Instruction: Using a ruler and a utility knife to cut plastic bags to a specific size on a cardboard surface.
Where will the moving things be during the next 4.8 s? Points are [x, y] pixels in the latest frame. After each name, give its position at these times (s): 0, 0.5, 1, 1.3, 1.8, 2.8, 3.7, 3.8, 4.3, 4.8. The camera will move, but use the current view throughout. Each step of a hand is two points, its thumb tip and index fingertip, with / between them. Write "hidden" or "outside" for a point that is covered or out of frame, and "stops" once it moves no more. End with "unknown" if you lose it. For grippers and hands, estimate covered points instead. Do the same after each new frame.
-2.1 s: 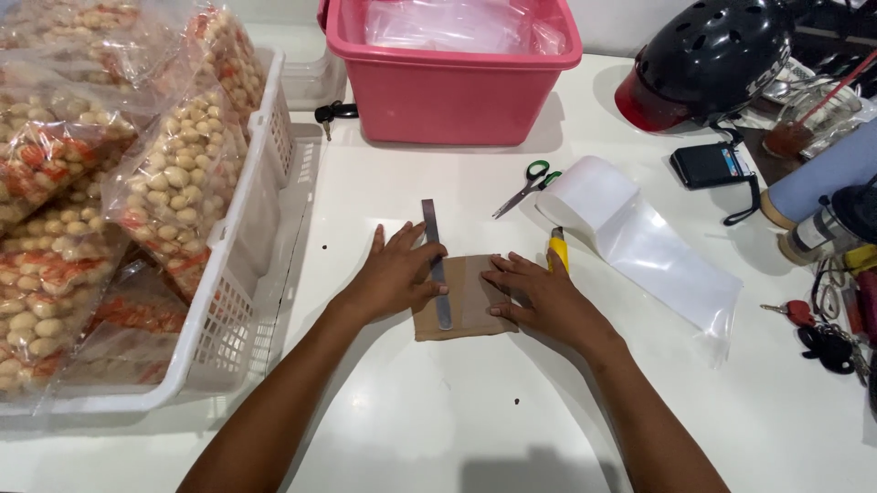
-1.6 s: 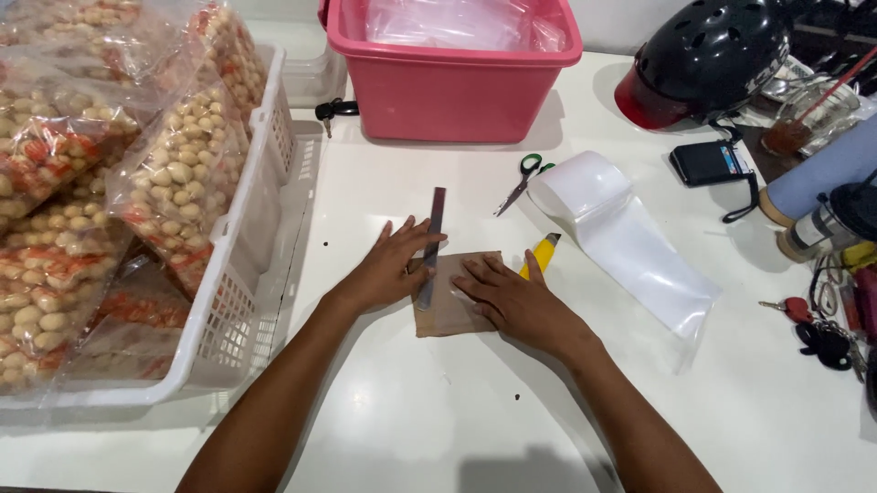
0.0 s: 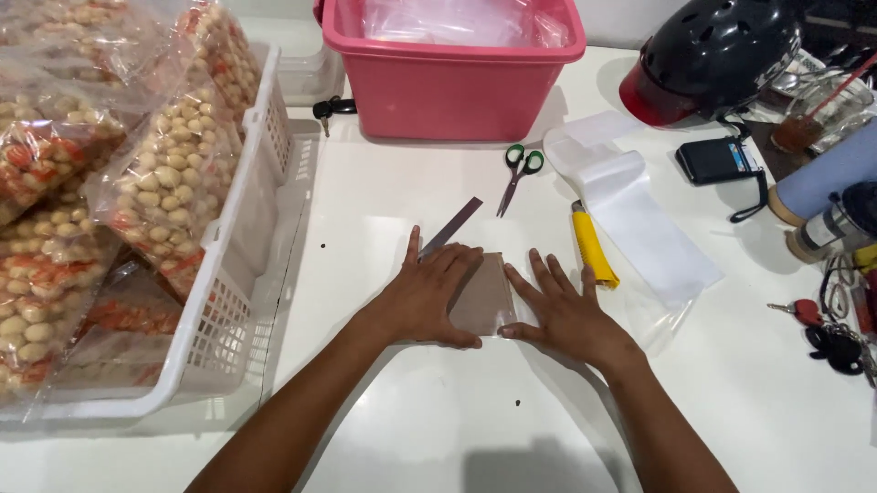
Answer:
steel ruler: [441, 238] [441, 238] [441, 238] [441, 238] [437, 249] [413, 228] [484, 298] [484, 303] [490, 309] [492, 310]
long folded strip of clear plastic: [630, 210] [615, 201] [616, 202] [616, 203] [615, 204] [615, 204] [615, 204] [615, 204] [615, 204] [612, 197]
left hand: [481, 347]/[481, 259] [482, 351]/[485, 268] [481, 336]/[478, 275] [456, 287]/[459, 248] [419, 259]/[421, 239] [412, 231]/[398, 207] [480, 306]/[488, 285] [482, 315]/[487, 290] [496, 328]/[484, 284] [505, 354]/[493, 278]
right hand: [497, 331]/[506, 272] [480, 339]/[477, 269] [540, 319]/[542, 254] [502, 321]/[497, 270] [480, 334]/[466, 294] [481, 334]/[465, 296] [496, 334]/[492, 275] [495, 333]/[491, 275] [505, 330]/[495, 267] [602, 223]/[598, 194]

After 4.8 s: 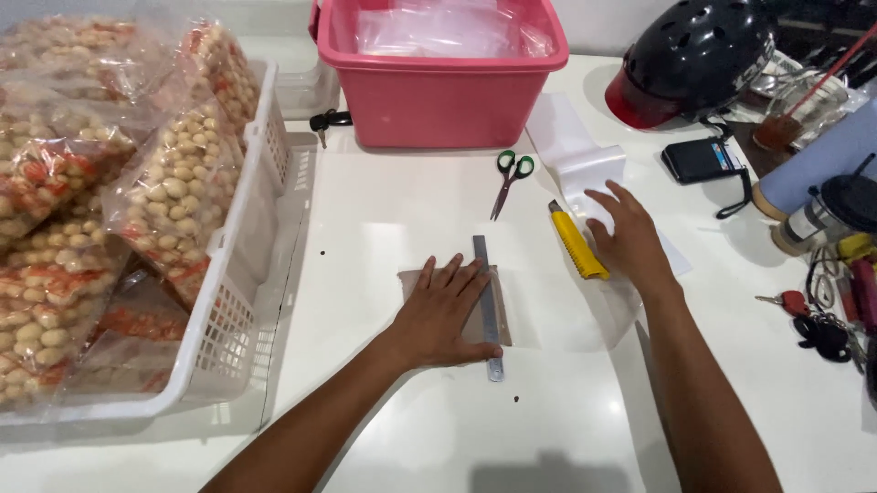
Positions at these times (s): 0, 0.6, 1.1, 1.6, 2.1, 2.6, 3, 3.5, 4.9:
long folded strip of clear plastic: [599, 196] [598, 203] [760, 148] [777, 327] [738, 324] [726, 309] stops
right hand: [591, 222]/[585, 194] [595, 162]/[615, 132] outside outside [774, 293]/[755, 260] [528, 319]/[540, 272] [530, 322]/[538, 267] [531, 325]/[539, 265] unknown

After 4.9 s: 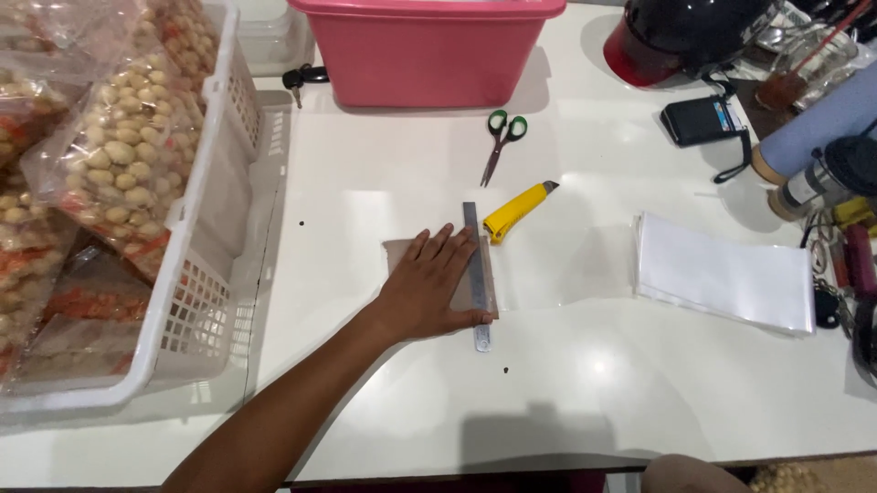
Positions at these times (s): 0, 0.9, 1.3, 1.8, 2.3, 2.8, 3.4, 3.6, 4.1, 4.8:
yellow utility knife: [519, 211] [530, 191] [517, 258] [492, 270] [502, 266] [497, 272] [494, 272] [506, 326] [509, 276] [503, 327]

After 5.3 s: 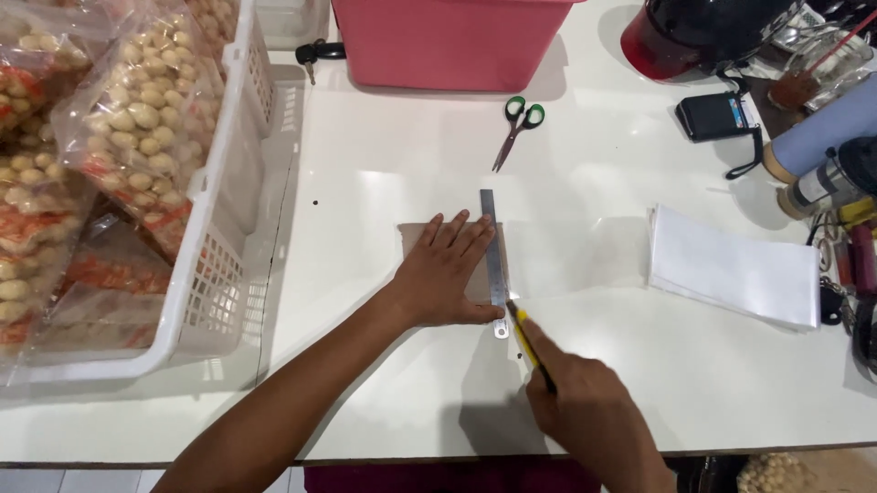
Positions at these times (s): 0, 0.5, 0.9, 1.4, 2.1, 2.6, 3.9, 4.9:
yellow utility knife: [532, 345] [507, 247] [521, 344] [539, 180] [560, 169] [573, 167] [582, 158] [580, 160]
short clear plastic bag: hidden hidden hidden [452, 261] [452, 262] [453, 261] [452, 259] [439, 240]
left hand: [502, 314]/[490, 228] [503, 315]/[491, 233] [500, 315]/[491, 234] [504, 313]/[490, 232] [501, 315]/[489, 228] [497, 322]/[491, 233] [493, 329]/[492, 233] [460, 241]/[469, 201]
right hand: [543, 367]/[531, 321] [513, 280]/[512, 237] [541, 380]/[521, 325] [535, 233]/[524, 206] [515, 230]/[550, 186] [517, 230]/[558, 182] [506, 223]/[566, 177] [566, 196]/[557, 181]

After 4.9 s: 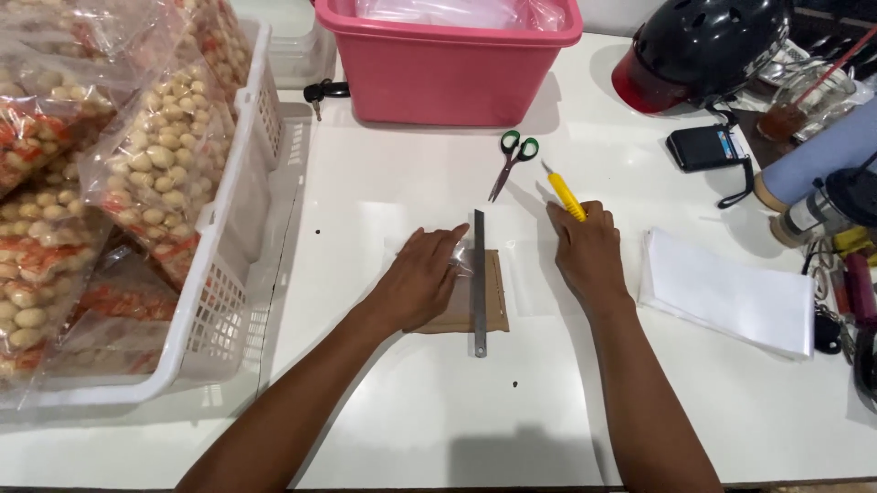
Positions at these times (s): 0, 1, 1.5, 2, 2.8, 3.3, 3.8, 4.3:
yellow utility knife: [566, 194] [568, 214] stops
short clear plastic bag: [436, 268] [458, 254] [467, 241] [478, 239] [475, 235] [490, 238] [485, 250] [479, 241]
left hand: [456, 270]/[465, 231] [475, 270]/[478, 226] [442, 233]/[435, 209] [444, 233]/[441, 221] [433, 224]/[437, 220] [438, 235]/[439, 230] [436, 239]/[446, 208] [455, 242]/[450, 238]
right hand: [560, 225]/[552, 211] [457, 297]/[453, 262] [507, 234]/[495, 233] [513, 238]/[522, 233] [510, 237]/[516, 240] [551, 220]/[535, 221] [545, 215]/[526, 228] [507, 243]/[518, 227]

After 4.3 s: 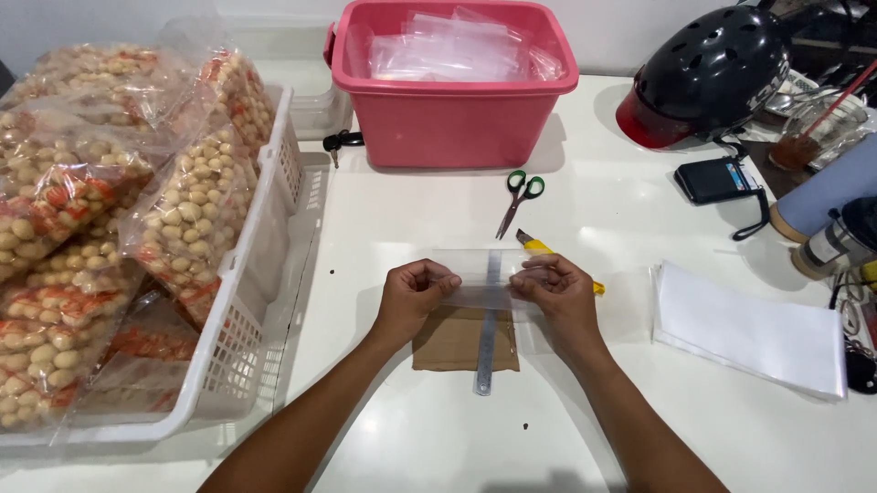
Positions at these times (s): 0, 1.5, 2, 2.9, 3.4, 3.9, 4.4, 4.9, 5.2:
short clear plastic bag: [485, 278] [484, 290] [486, 284] [493, 272] [482, 258] [511, 285] [486, 254] [497, 274] [493, 280]
left hand: [461, 280]/[457, 275] [462, 291]/[455, 276] [466, 289]/[457, 276] [460, 278]/[454, 269] [466, 283]/[462, 273] [475, 290]/[471, 279] [464, 280]/[460, 272] [469, 302]/[470, 291] [474, 293]/[471, 271]
right hand: [512, 280]/[524, 264] [510, 279]/[516, 273] [509, 282]/[521, 264] [528, 272]/[541, 250] [534, 260]/[548, 225] [507, 281]/[509, 272] [542, 259]/[538, 260] [531, 275]/[536, 256] [524, 281]/[531, 269]

